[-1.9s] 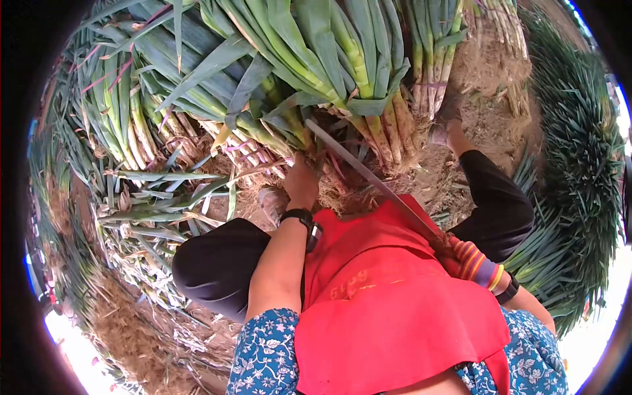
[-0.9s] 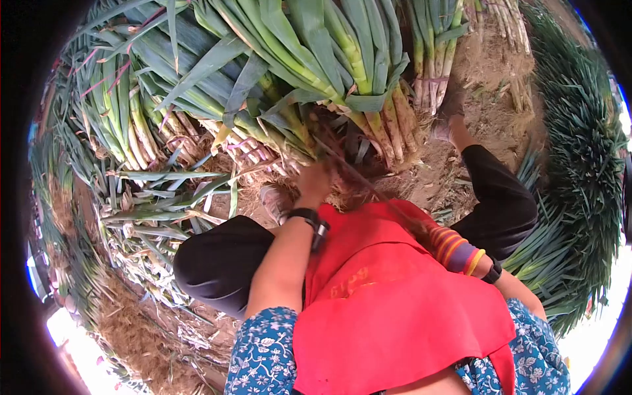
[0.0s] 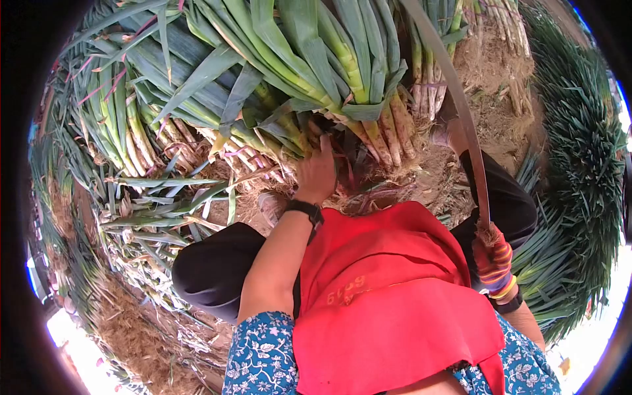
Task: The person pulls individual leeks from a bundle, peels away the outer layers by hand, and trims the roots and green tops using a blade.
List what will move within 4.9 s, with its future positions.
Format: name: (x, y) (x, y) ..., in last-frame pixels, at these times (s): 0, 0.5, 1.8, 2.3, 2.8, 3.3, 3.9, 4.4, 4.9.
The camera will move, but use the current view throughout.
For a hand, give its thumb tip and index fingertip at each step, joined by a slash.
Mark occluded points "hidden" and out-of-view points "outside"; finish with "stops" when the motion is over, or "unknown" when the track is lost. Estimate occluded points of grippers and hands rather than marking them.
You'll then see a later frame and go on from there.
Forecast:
long knife with reddish handle: (468, 123) (422, 128) (400, 118) (395, 118) (378, 119) (361, 118) (309, 144) (308, 188) (288, 177)
bunch of pink plastic ties: (341, 166) (343, 175) (356, 170) (369, 176) (343, 191) (268, 158) (89, 203) (158, 242) (196, 196)
left hand: (327, 160)/(324, 138) (319, 182)/(318, 182) (340, 153)/(331, 142) (360, 176)/(357, 178) (328, 202)/(328, 198) (263, 161)/(253, 151) (93, 224)/(81, 215) (188, 234)/(196, 232) (215, 187)/(222, 186)
right hand: (477, 242)/(480, 229) (458, 235)/(462, 220) (439, 235)/(442, 214) (442, 228)/(449, 211) (434, 241)/(442, 224) (428, 237)/(425, 229) (406, 243)/(407, 230) (377, 236)/(372, 220) (342, 225)/(347, 214)

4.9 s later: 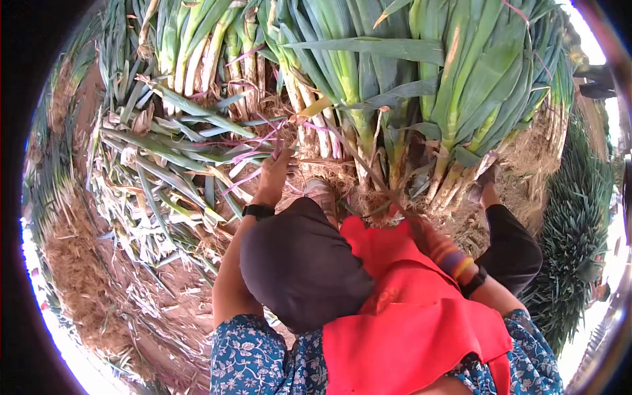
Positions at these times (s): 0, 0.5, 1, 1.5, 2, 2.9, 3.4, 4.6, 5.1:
long knife with reddish handle: (375, 178) (408, 173) (391, 165) (372, 156) (444, 53) (441, 73) (569, 148) (560, 171) (576, 147)
bunch of pink plastic ties: (259, 150) (277, 150) (308, 157) (102, 138) (191, 62) outside hidden (474, 39) (492, 95)
left hand: (288, 151)/(292, 153) (322, 153)/(328, 155) (348, 168)/(350, 173) (95, 152)/(110, 141) (229, 37)/(246, 42) outside unknown
right hand: (413, 241)/(417, 233) (457, 260)/(461, 249) (460, 248)/(475, 248) (427, 237)/(432, 225) (446, 197)/(453, 174) (450, 199)/(472, 178) (498, 243)/(517, 226) (503, 231)/(512, 223) (536, 182)/(547, 176)

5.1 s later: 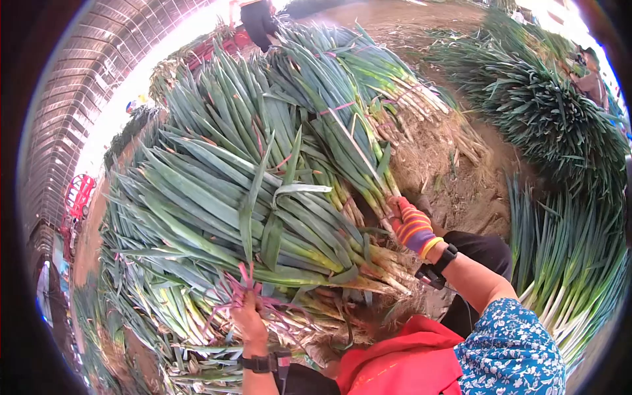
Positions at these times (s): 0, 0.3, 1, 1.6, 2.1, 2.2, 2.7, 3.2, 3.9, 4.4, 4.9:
long knife with reddish handle: (367, 164) (361, 153) (351, 150) stops
bunch of pink plastic ties: (245, 294) (255, 286) (217, 312) outside outside hidden hidden hidden hidden hidden hidden
single leek with roots: hidden hidden hidden hidden hidden hidden hidden hidden (329, 283) (295, 328) (273, 369)
left hand: (248, 289)/(252, 294) (258, 283)/(261, 286) (222, 317)/(225, 316) outside unknown
right hand: (394, 222)/(400, 200) (383, 204)/(389, 183) (374, 232)/(373, 221) (281, 357)/(251, 340) (280, 306)/(256, 297) (283, 301)/(259, 293) (285, 321)/(267, 312) (393, 341)/(389, 332) (340, 294)/(352, 288) (333, 334)/(329, 314) (362, 346)/(359, 328)

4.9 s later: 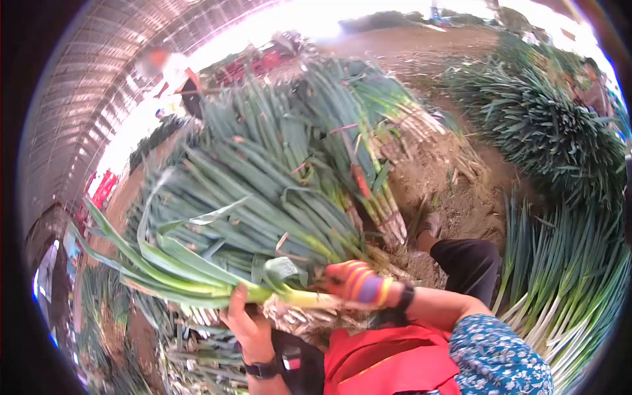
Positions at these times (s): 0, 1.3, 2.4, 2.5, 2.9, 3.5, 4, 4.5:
single leek with roots: (255, 293) (250, 290) (279, 276) (272, 284) (261, 294) (239, 305) (252, 307) (259, 300)
left hand: (240, 288)/(230, 278) (243, 284)/(242, 280) (286, 283)/(291, 270) (266, 279)/(276, 269) (250, 286)/(258, 281) (219, 296)/(228, 295) (241, 301)/(248, 297) (250, 305)/(255, 298)
right hand: (328, 294)/(329, 282) (356, 292)/(354, 272) (344, 311)/(338, 298) (332, 317)/(328, 299) (326, 294)/(333, 292) (370, 272)/(362, 258) (318, 331)/(317, 323) (317, 335)/(314, 322)

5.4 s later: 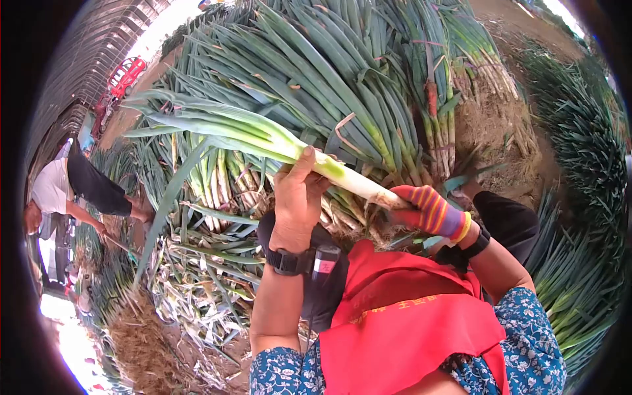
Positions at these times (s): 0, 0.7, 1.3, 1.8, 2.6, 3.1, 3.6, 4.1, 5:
single leek with roots: (318, 163) (342, 181) (352, 186) (349, 175) (335, 172) (312, 163) (304, 133) (313, 120) (302, 182)
left hand: (307, 152)/(317, 151) (340, 172)/(347, 172) (349, 172)/(361, 174) (345, 167)/(358, 175) (329, 158)/(334, 161) (319, 163)/(313, 159) (334, 177)/(334, 164) (400, 246)/(409, 237) (323, 177)/(328, 169)
right hand: (393, 219)/(388, 194) (367, 195)/(364, 188) (374, 204)/(377, 196) (371, 189)/(366, 159) (383, 275)/(375, 269) (407, 224)/(412, 197) (395, 221)/(391, 202) (387, 164)/(385, 156) (364, 158)/(364, 153)

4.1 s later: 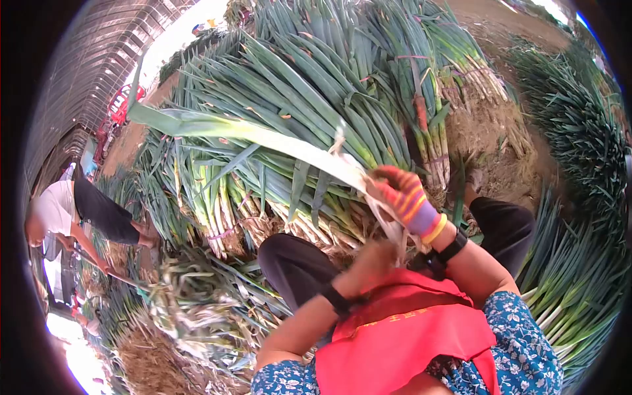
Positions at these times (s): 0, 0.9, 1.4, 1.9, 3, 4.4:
single leek with roots: (301, 150) (295, 209) (286, 228) (237, 226) (276, 213) (272, 235)
left hand: (394, 261)/(402, 253) (312, 204)/(317, 196) (304, 224)/(297, 215) (218, 226)/(224, 218) (266, 219)/(262, 208) (253, 237)/(253, 228)
right hand: (369, 187)/(370, 179) (348, 183)/(348, 179) (419, 210)/(423, 200) (451, 210)/(451, 203) (423, 249)/(419, 238) (461, 225)/(466, 211)

